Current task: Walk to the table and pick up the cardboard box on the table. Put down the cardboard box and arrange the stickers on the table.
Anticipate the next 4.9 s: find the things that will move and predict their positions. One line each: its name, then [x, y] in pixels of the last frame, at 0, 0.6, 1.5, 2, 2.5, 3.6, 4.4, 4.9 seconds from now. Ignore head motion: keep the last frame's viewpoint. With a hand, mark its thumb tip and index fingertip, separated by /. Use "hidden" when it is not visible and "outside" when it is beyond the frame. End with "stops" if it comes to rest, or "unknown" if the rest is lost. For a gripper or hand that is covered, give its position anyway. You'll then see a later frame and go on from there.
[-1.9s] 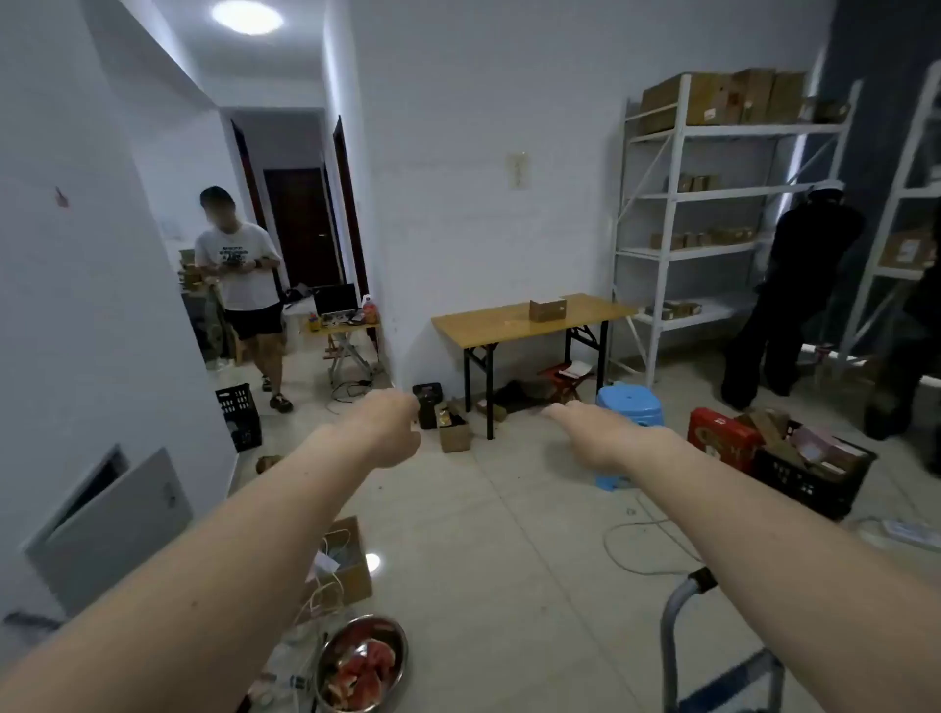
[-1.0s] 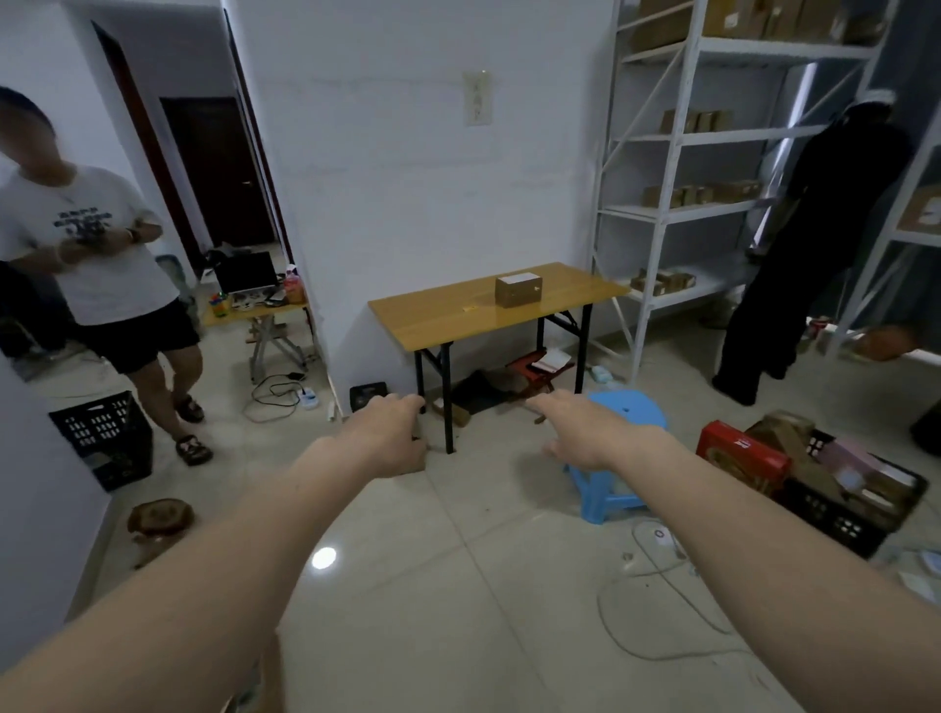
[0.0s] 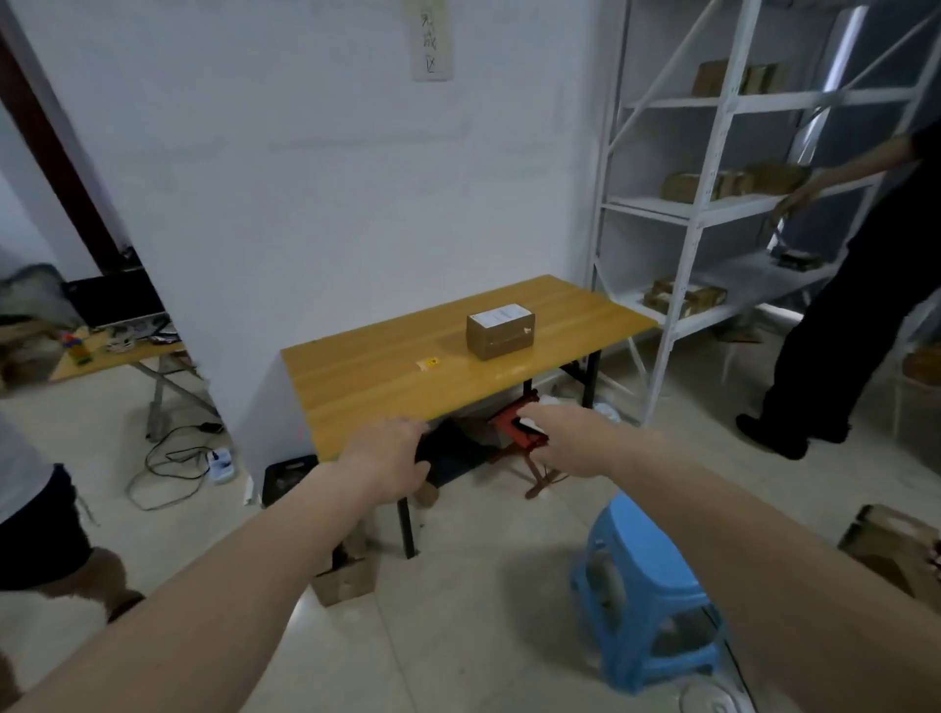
yellow and red fragile sticker: hidden hidden hidden [470, 291] hidden [440, 354] [470, 363] [500, 376]
left hand: [430, 459]/[428, 421] [489, 334]/[482, 317] [489, 268]/[483, 255] [494, 278]/[500, 280] [479, 304]/[483, 304] [450, 377]/[439, 377] [454, 379]/[443, 374] [487, 382]/[481, 375]
right hand: [531, 449]/[518, 407] [545, 335]/[537, 327] [516, 270]/[508, 259] [519, 272]/[515, 277] [505, 299]/[498, 301] [444, 376]/[432, 361] [473, 384]/[461, 370] [509, 392]/[494, 385]

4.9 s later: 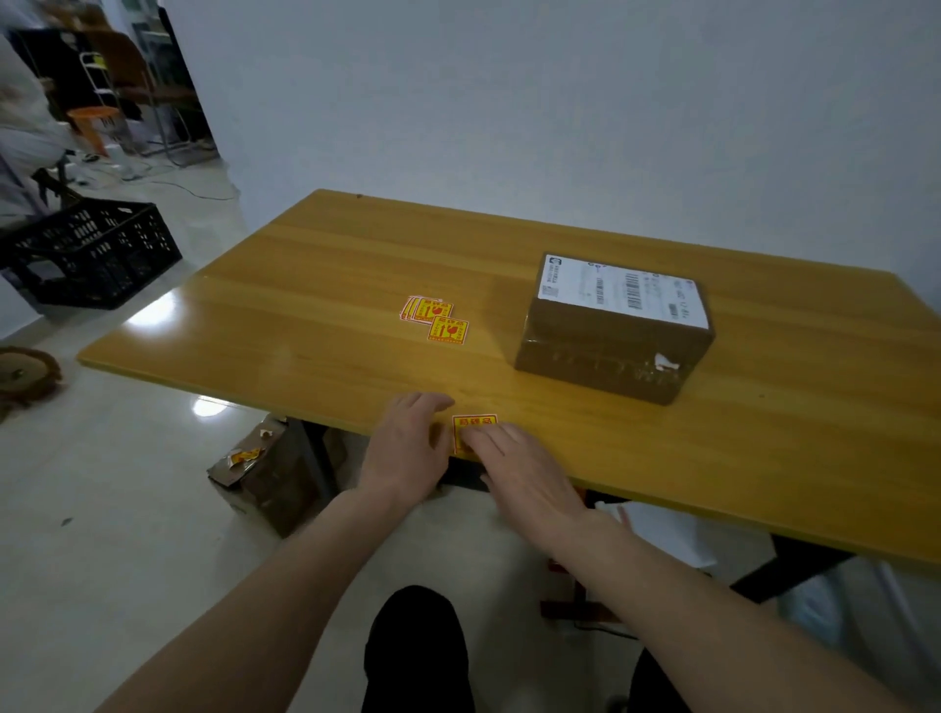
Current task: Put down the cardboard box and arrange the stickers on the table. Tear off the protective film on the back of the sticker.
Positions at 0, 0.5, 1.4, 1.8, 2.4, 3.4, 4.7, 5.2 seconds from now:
yellow and red fragile sticker: [475, 432] [500, 480] [588, 481] [591, 496] [587, 495] [589, 485] [594, 479] [584, 480]
left hand: [442, 424]/[448, 400] [497, 495]/[491, 451] [579, 472]/[586, 477] [598, 468]/[617, 459] [593, 470]/[613, 457] [590, 468]/[587, 465] [604, 463]/[609, 446] [598, 463]/[604, 449]
right hand: [486, 481]/[458, 440] [519, 477]/[506, 477] [607, 450]/[594, 458] [608, 444]/[595, 458] [600, 455]/[592, 452] [611, 448]/[608, 447] [603, 445]/[599, 469] [596, 443]/[591, 468]

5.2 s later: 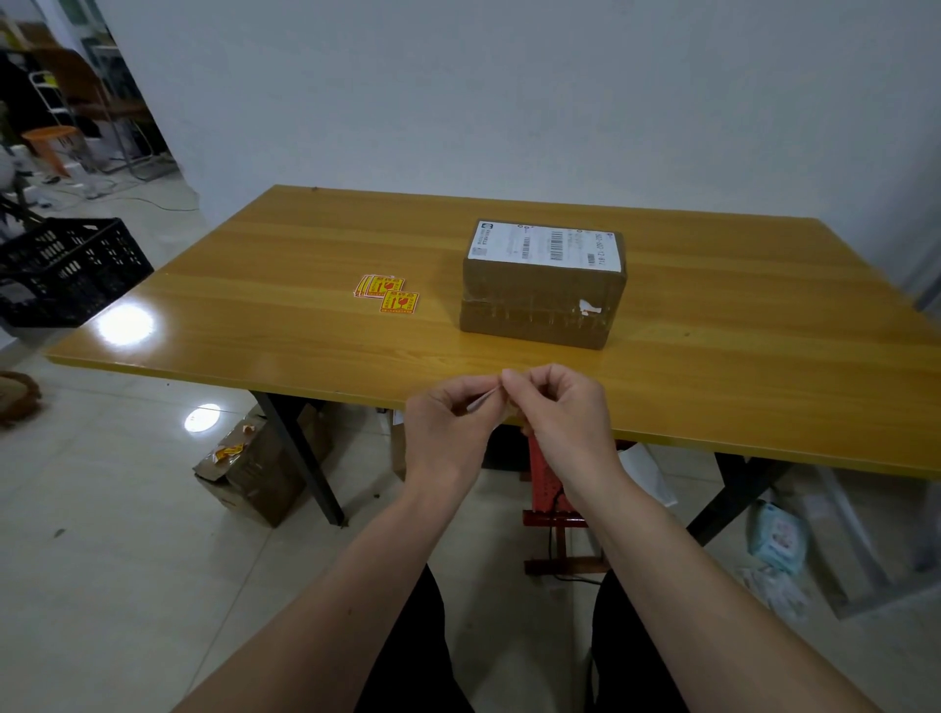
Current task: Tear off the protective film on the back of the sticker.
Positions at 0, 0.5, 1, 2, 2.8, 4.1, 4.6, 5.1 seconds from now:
left hand: [509, 385]/[514, 373] [492, 389]/[517, 367] [489, 377]/[507, 360] [497, 382]/[495, 373] [501, 378]/[509, 367] [505, 389]/[506, 382] [506, 385]/[513, 374] [498, 382]/[506, 373]
right hand: [506, 368]/[509, 394] [522, 369]/[520, 391] [524, 348]/[519, 374] [528, 356]/[521, 359] [508, 373]/[502, 367] [525, 371]/[521, 369] [510, 368]/[507, 386] [505, 374]/[499, 389]

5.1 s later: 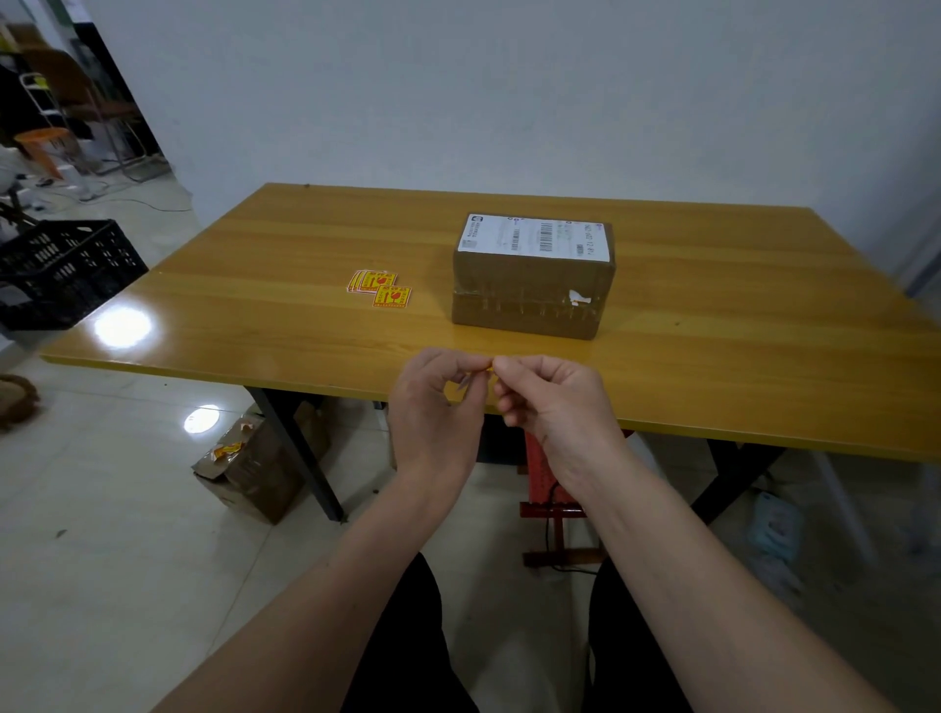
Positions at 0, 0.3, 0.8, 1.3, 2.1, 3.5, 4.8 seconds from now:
yellow and red fragile sticker: [487, 373] [488, 373] [494, 375] [493, 379] [494, 380] [505, 376] [520, 370]
left hand: [487, 370]/[494, 361] [495, 371]/[497, 365] [497, 370]/[503, 363] [496, 373]/[501, 365] [498, 373]/[501, 367] [510, 372]/[517, 359] [514, 375]/[517, 364]
right hand: [493, 362]/[487, 377] [495, 362]/[492, 376] [497, 365]/[489, 374] [492, 368]/[489, 379] [492, 365]/[494, 382] [507, 361]/[500, 379] [513, 358]/[516, 380]

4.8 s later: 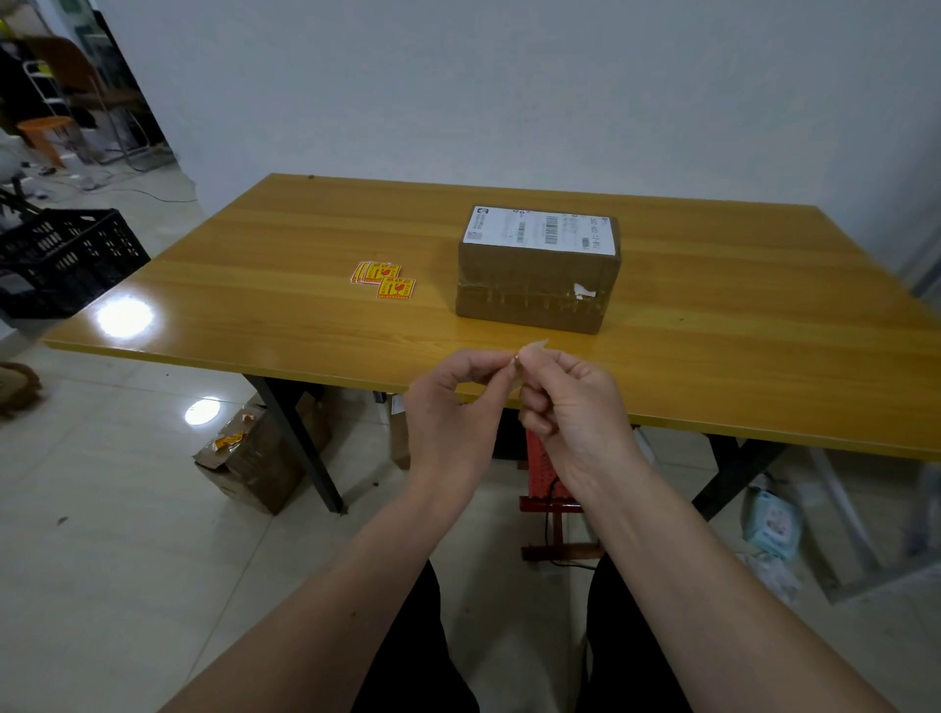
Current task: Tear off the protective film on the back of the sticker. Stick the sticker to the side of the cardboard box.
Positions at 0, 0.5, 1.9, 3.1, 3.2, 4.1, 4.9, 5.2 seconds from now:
yellow and red fragile sticker: [525, 360] [525, 364] [532, 362] [546, 343] [546, 337] [544, 318] [573, 339] [563, 336]
white sticker backing film: hidden hidden [536, 374] [562, 352] [567, 347] [635, 327] [648, 358] [648, 358]
left hand: [518, 365]/[522, 354] [517, 370]/[521, 358] [512, 370]/[523, 372] [519, 336]/[523, 338] [518, 332]/[523, 334] [509, 318]/[514, 318] [538, 313]/[544, 303] [530, 318]/[533, 307]
right hand: [518, 349]/[521, 370] [524, 349]/[510, 367] [528, 374]/[529, 385] [567, 346]/[558, 358] [571, 342]/[564, 356] [651, 338]/[644, 348] [591, 325]/[569, 379] [574, 342]/[569, 366]

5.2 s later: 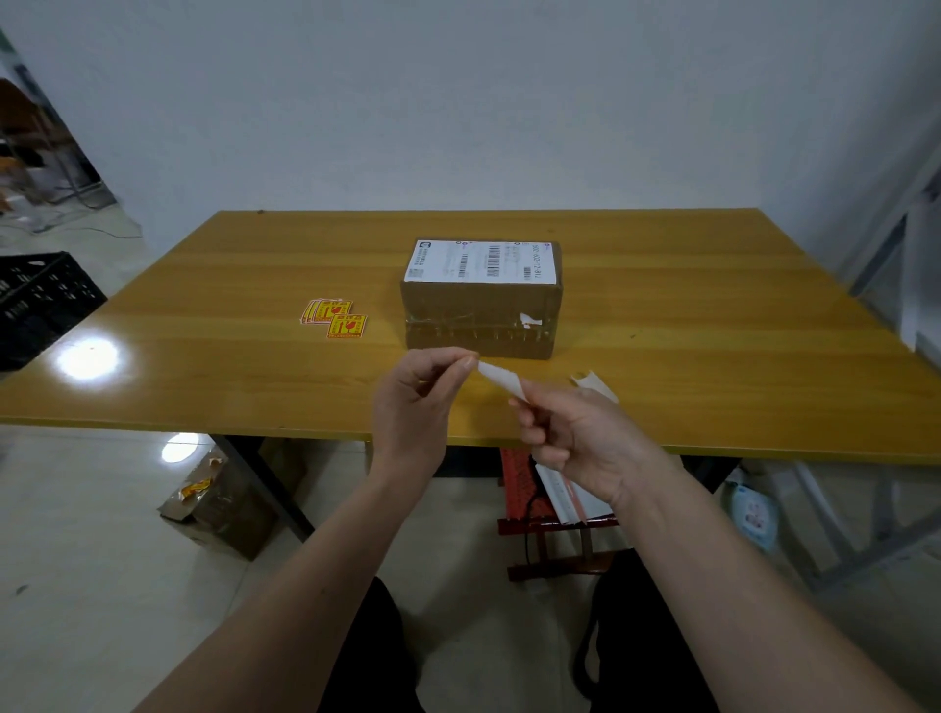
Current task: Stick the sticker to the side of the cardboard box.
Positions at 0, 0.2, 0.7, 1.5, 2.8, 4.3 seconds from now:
yellow and red fragile sticker: [501, 379] [503, 383] [512, 403] [467, 363] [538, 318] [531, 307]
left hand: [467, 363]/[469, 352] [461, 369]/[464, 350] [507, 392]/[518, 339] [461, 377]/[457, 367] [483, 319]/[490, 266] [482, 334]/[510, 296]
right hand: [511, 386]/[509, 410] [516, 391]/[515, 399] [522, 398]/[522, 399] [533, 381]/[520, 368] [553, 322]/[556, 315] [547, 307]/[546, 306]

